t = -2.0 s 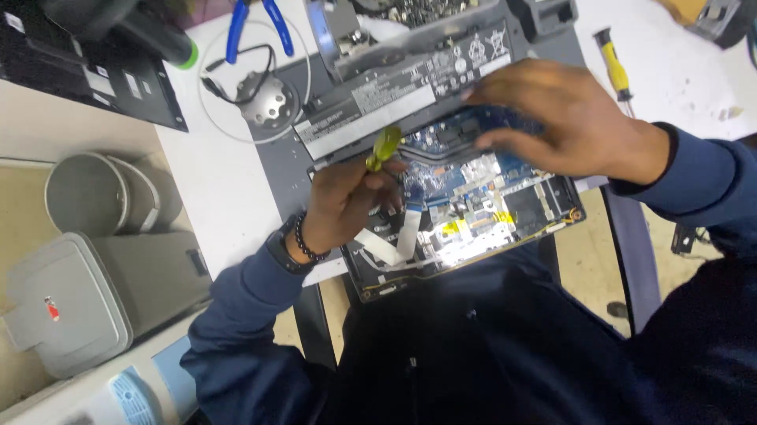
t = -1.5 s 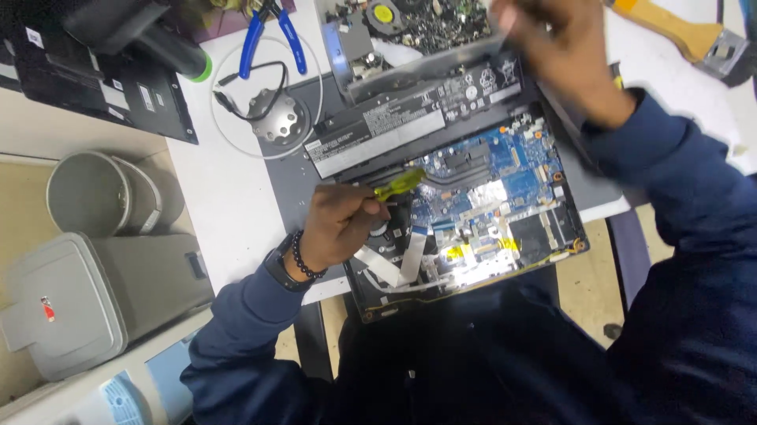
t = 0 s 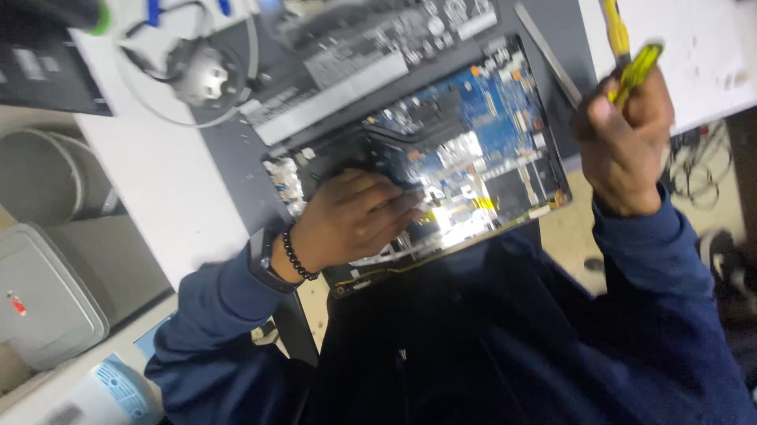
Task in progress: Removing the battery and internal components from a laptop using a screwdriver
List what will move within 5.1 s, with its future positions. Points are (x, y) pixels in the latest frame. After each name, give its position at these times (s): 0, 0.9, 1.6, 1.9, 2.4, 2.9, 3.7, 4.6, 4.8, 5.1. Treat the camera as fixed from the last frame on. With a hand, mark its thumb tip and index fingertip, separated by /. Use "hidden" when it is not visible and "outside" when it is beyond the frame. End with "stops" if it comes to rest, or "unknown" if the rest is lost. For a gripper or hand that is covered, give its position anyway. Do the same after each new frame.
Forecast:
translucent yellow-green screwdriver: (627, 80) (634, 106) (634, 101) (619, 162) (570, 160) (566, 164) (550, 168) (529, 165) (533, 166) (583, 162)
left hand: (419, 212)/(420, 200) (467, 189)/(476, 176) (521, 164)/(516, 165) (520, 201)/(518, 152) (513, 193)/(516, 147) (514, 195)/(517, 150) (512, 197)/(521, 149) (510, 196)/(510, 145) (510, 196)/(514, 150) (518, 199)/(528, 155)
right hand: (593, 98)/(608, 105) (661, 99)/(596, 115) (649, 104)/(587, 118) (577, 159)/(565, 180) (545, 151)/(530, 158) (543, 153)/(522, 151) (533, 163)/(531, 163) (533, 163)/(529, 147) (534, 164)/(526, 154) (553, 150)/(540, 153)

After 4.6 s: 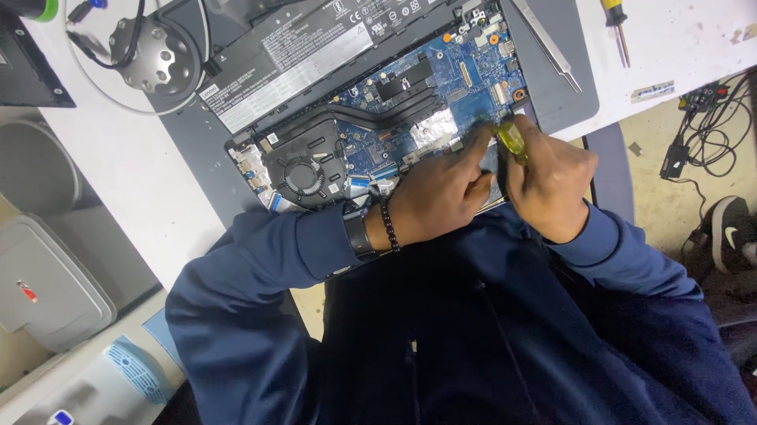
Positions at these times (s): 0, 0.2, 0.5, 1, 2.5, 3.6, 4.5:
translucent yellow-green screwdriver: (515, 144) (519, 144) (572, 139) (626, 105) (627, 103) (563, 140) (521, 119)
open laptop with exposed motherboard: (386, 138) (386, 138) (386, 138) (386, 138) (386, 138) (395, 150) (407, 146)
left hand: (493, 179)/(493, 123) (493, 179)/(497, 128) (498, 182)/(510, 133) (490, 167)/(511, 145) (358, 175)/(352, 161) (341, 203)/(321, 177) (293, 185)/(277, 140)
right hand: (518, 142)/(514, 123) (520, 142)/(512, 131) (540, 127)/(527, 130) (586, 105)/(559, 114) (631, 115)/(561, 122) (522, 117)/(526, 104) (484, 96)/(493, 75)

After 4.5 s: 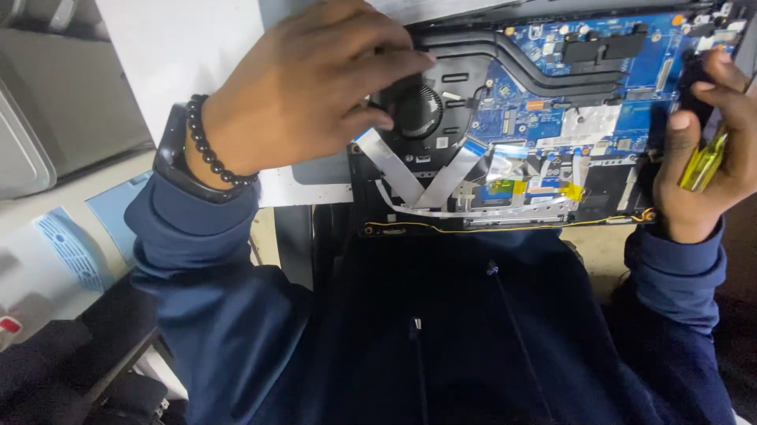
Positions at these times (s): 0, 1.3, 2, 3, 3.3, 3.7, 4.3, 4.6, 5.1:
translucent yellow-green screwdriver: (706, 159) (528, 143) (515, 151) (514, 140) (521, 138) (523, 128) (602, 121) (576, 124) (530, 142)
left hand: (395, 120)/(421, 58) (490, 114)/(479, 95) (514, 75)/(472, 108) (510, 66)/(458, 84) (508, 86)/(472, 95) (511, 86)/(475, 99) (444, 73)/(484, 73) (485, 98)/(521, 76) (395, 148)/(388, 122)
right hand: (685, 116)/(696, 91) (531, 108)/(516, 103) (514, 108)/(533, 118) (500, 93)/(542, 117) (502, 95)/(520, 113) (497, 92)/(519, 107) (566, 86)/(544, 76) (544, 90)/(529, 78) (494, 126)/(492, 90)

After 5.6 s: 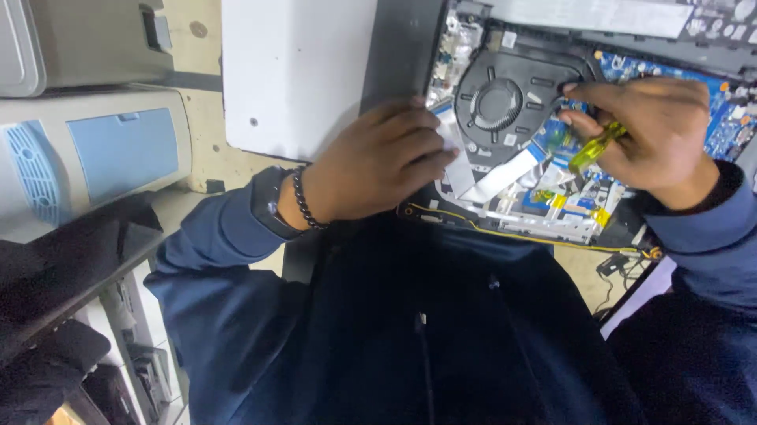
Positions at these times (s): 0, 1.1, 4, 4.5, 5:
translucent yellow-green screwdriver: (595, 145) (630, 141) hidden (722, 54) (746, 47)
left hand: (443, 161)/(453, 151) (475, 221)/(477, 181) (509, 198)/(528, 163) (535, 165)/(562, 121) (569, 124)/(573, 88)
right hand: (561, 120)/(573, 96) (588, 107)/(592, 96) unknown

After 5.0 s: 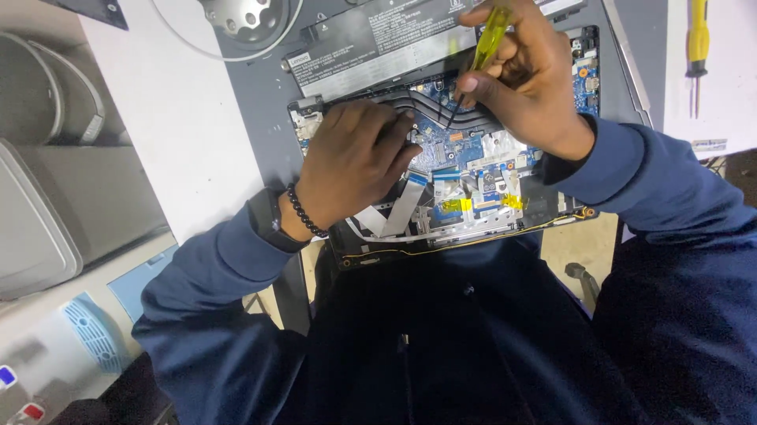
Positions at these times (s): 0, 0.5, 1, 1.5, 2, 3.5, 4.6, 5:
translucent yellow-green screwdriver: (485, 50) (457, 70) (442, 84) (434, 104) hidden hidden (435, 139) hidden
left hand: (421, 147)/(405, 122) (410, 151)/(410, 139) (415, 159)/(415, 144) (411, 157)/(404, 147) (413, 158)/(406, 145) (403, 143)/(418, 103) (443, 146)/(413, 126) (402, 136)/(420, 84)
right hand: (459, 71)/(468, 27) (434, 86)/(434, 47) (431, 108)/(440, 55) (442, 111)/(430, 82) (444, 93)/(424, 109) (440, 125)/(400, 161) (411, 151)/(427, 124) (452, 120)/(401, 151)

